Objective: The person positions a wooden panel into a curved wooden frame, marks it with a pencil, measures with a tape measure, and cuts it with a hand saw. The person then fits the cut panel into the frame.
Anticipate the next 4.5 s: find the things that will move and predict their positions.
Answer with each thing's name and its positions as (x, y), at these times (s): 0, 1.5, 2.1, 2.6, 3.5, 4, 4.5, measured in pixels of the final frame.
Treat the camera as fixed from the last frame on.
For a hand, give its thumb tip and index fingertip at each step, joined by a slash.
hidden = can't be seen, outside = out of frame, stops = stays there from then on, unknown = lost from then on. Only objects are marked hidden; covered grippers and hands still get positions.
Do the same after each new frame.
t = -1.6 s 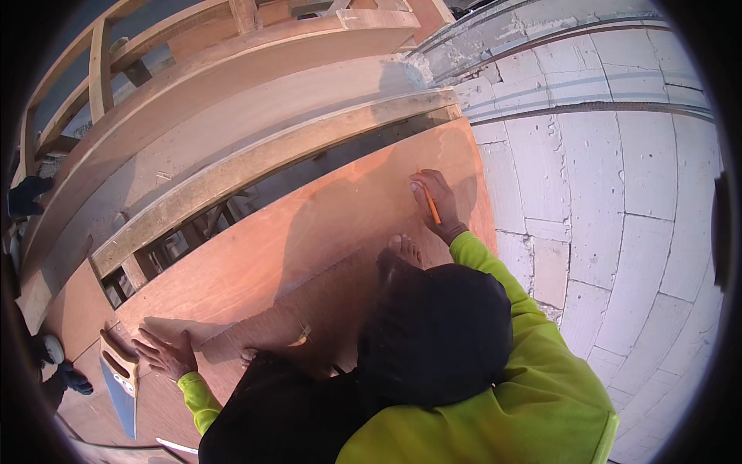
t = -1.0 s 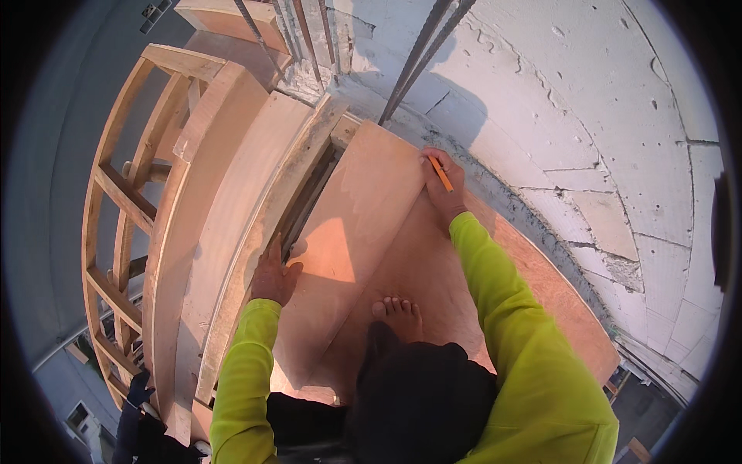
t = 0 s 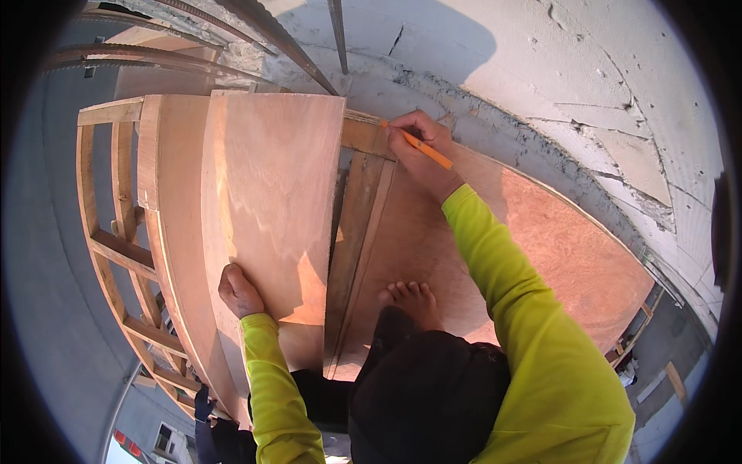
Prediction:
long plywood panel: (276, 273) (252, 281) (303, 271) (326, 265) (330, 265) (332, 261) (330, 256)
orange pencil: (422, 147) (383, 138) (434, 116) (456, 128) (430, 128) (431, 123) (437, 122)
left hand: (230, 265)/(242, 280) (203, 286)/(216, 302) (249, 263)/(258, 271) (296, 249)/(288, 252) (297, 253)/(285, 248) (311, 254)/(284, 246) (317, 238)/(292, 234)
right hand: (391, 128)/(391, 124) (355, 131)/(354, 125) (402, 94)/(401, 88) (427, 112)/(423, 106) (401, 116)/(400, 109) (401, 116)/(400, 108) (406, 113)/(406, 105)

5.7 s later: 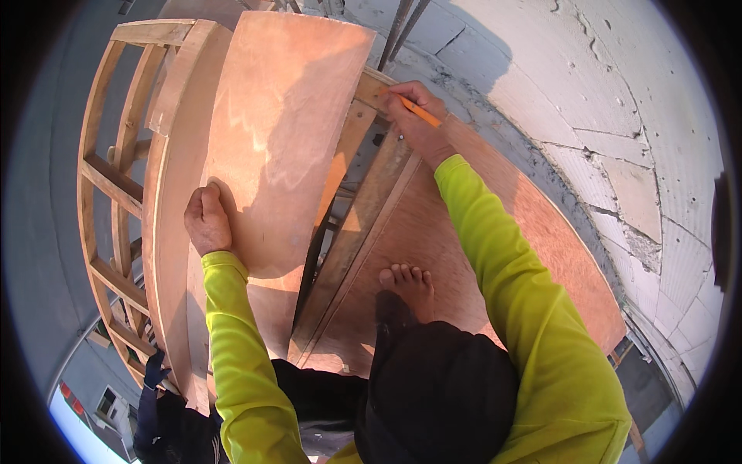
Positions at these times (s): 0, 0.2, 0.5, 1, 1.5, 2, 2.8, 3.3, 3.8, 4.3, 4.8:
long plywood panel: (269, 215) (267, 215) (268, 214) (267, 214) (264, 215) (263, 217) (261, 220) (263, 216) (311, 224) (333, 220) (265, 205)
orange pencil: (416, 109) (414, 107) (413, 108) (411, 111) (417, 110) (418, 96) (418, 103) (422, 64) (461, 85) (468, 109) (464, 122)
left hand: (209, 184)/(217, 203) (208, 184)/(216, 204) (208, 184)/(215, 205) (208, 184)/(214, 206) (207, 185)/(213, 209) (206, 186)/(213, 209) (206, 188)/(213, 211) (207, 193)/(214, 215) (267, 194)/(265, 205) (285, 197)/(278, 201) (217, 172)/(218, 179)
right hand: (387, 97)/(387, 95) (386, 92)/(387, 92) (385, 95)/(386, 94) (381, 100)/(382, 99) (384, 93)/(384, 92) (390, 81)/(389, 82) (382, 92)/(384, 94) (390, 65)/(393, 69) (431, 65)/(428, 65) (441, 94)/(437, 92) (439, 101)/(437, 93)

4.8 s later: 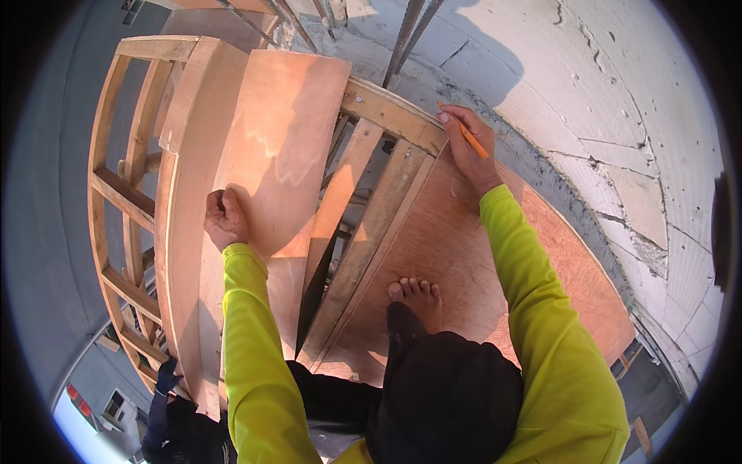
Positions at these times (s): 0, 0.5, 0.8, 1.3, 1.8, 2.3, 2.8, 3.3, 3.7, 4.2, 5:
long plywood panel: (276, 220) (275, 230) (275, 294) (276, 300) (252, 289) (225, 324) (238, 314) (226, 297) stops
orange pencil: (470, 137) (474, 133) (443, 151) (235, 233) (212, 217) (203, 288) (208, 287) (284, 375) (317, 370) (424, 254) (487, 184)
tape measure: hidden hidden hidden (379, 444) (379, 444) (379, 444) (385, 436) (297, 418) (295, 408) (421, 281) (489, 193)
left hand: (228, 189)/(229, 195) (235, 232)/(221, 224) (244, 329)/(232, 313) (323, 371)/(323, 361) (281, 390)/(281, 374) (328, 417)/(326, 414) (384, 431)/(385, 437) (314, 415)/(296, 405) (305, 390)/(275, 363) (401, 242)/(397, 232) (391, 142)/(377, 121)
right hand: (444, 116)/(443, 108) (454, 113)/(453, 104) (394, 132)/(391, 118) (235, 244)/(235, 235) (204, 240)/(220, 218) (208, 300)/(210, 285) (206, 300)/(203, 284) (291, 383)/(278, 371) (323, 394)/(290, 361) (407, 292)/(404, 234) (482, 198)/(482, 157)

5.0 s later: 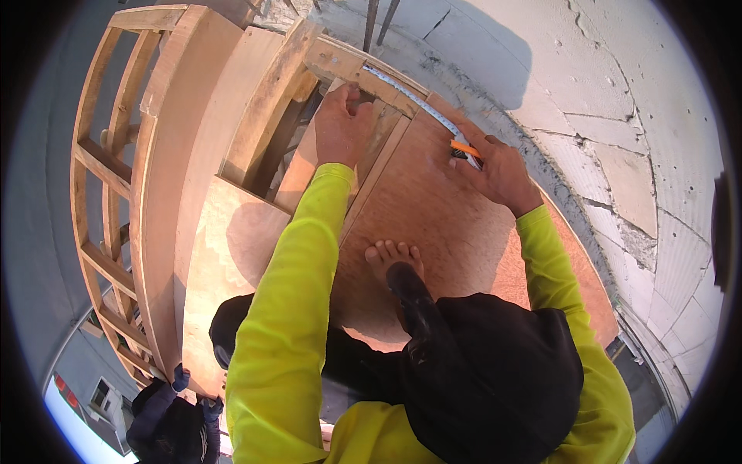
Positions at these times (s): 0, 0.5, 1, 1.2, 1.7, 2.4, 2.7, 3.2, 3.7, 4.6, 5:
long plywood panel: (220, 273) (220, 273) (220, 273) (220, 273) (220, 273) (220, 273) (220, 273) (220, 273) (220, 273) (215, 301) (227, 313)
orange pencil: (465, 148) (461, 139) (466, 133) (468, 131) (469, 129) (469, 129) (471, 128) (471, 128) (465, 153) (224, 133) (262, 183)
tape measure: (466, 154) (461, 143) (464, 141) (464, 138) (465, 135) (463, 135) (464, 134) (464, 134) (435, 164) (341, 299) (364, 302)
left hand: (366, 103)/(353, 84) (377, 110)/(368, 76) (377, 108)/(374, 78) (376, 109)/(374, 77) (377, 109)/(373, 76) (378, 111)/(375, 77) (378, 108)/(375, 77) (382, 111)/(378, 78) (392, 118)/(384, 107) (312, 247)/(324, 240) (340, 252)/(348, 247)
right hand: (460, 163)/(460, 121) (455, 151)/(454, 110) (458, 148)/(456, 113) (457, 145)/(455, 111) (456, 142)/(459, 113) (456, 142)/(457, 111) (457, 143)/(459, 112) (459, 144)/(459, 114) (434, 165)/(431, 127) (231, 164)/(235, 154) (268, 200)/(272, 186)

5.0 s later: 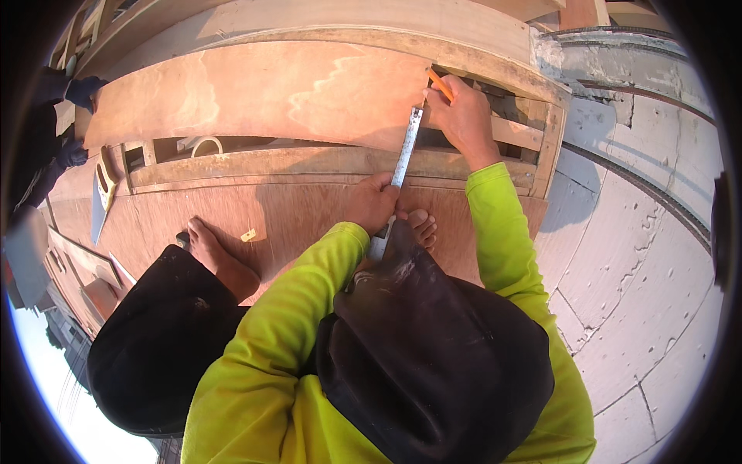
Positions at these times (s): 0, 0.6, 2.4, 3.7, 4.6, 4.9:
orange pencil: (441, 85) (430, 87) (466, 68) (462, 76) (504, 102) (433, 71)
tape measure: (379, 241) (397, 222) (401, 214) (389, 226) (390, 209) (365, 98)
left hand: (396, 186)/(402, 191) (402, 167)/(409, 172) (405, 166)/(412, 172) (406, 179)/(412, 182) (408, 152)/(414, 153) (352, 18)/(356, 17)
right hand: (427, 96)/(436, 95) (413, 95)/(418, 88) (434, 72)/(435, 74) (430, 77)/(433, 77) (468, 75)/(461, 81) (413, 78)/(399, 49)

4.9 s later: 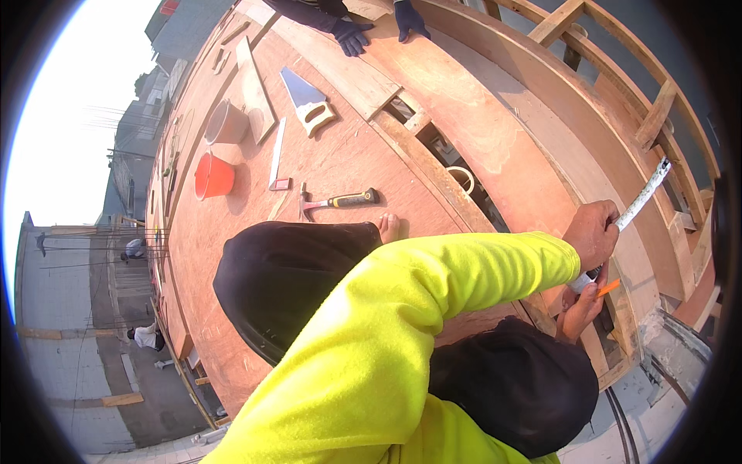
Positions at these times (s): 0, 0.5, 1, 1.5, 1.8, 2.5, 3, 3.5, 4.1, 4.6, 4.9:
orange pencil: (606, 289) (571, 270) (587, 267) (600, 264) (606, 262) (496, 138) (531, 188) (589, 313) (593, 322) stops
tape measure: (586, 277) (539, 266) hidden hidden hidden (444, 300) stops
weathered plywood strip: (254, 90) (254, 90) (254, 90) (256, 99) (255, 93) (325, 91) (382, 124) (472, 178) (499, 198) (502, 203) (502, 203)
left hand: (611, 231)/(612, 231) (473, 136)/(478, 128) (283, 142)/(282, 144) (258, 136)/(268, 146) (259, 128)/(266, 133) (406, 159)/(422, 167) (391, 166)/(412, 171) (438, 193)/(446, 198) (466, 211)/(467, 222) (453, 206)/(454, 214) (452, 204)/(452, 214)
right hand: (600, 285)/(602, 259) (537, 275)/(543, 253) (477, 310)/(488, 293) (560, 291)/(566, 292) (592, 264)/(595, 266) (471, 140)/(480, 137) (501, 196)/(513, 184) (570, 303)/(583, 295) (583, 318)/(590, 313) stops

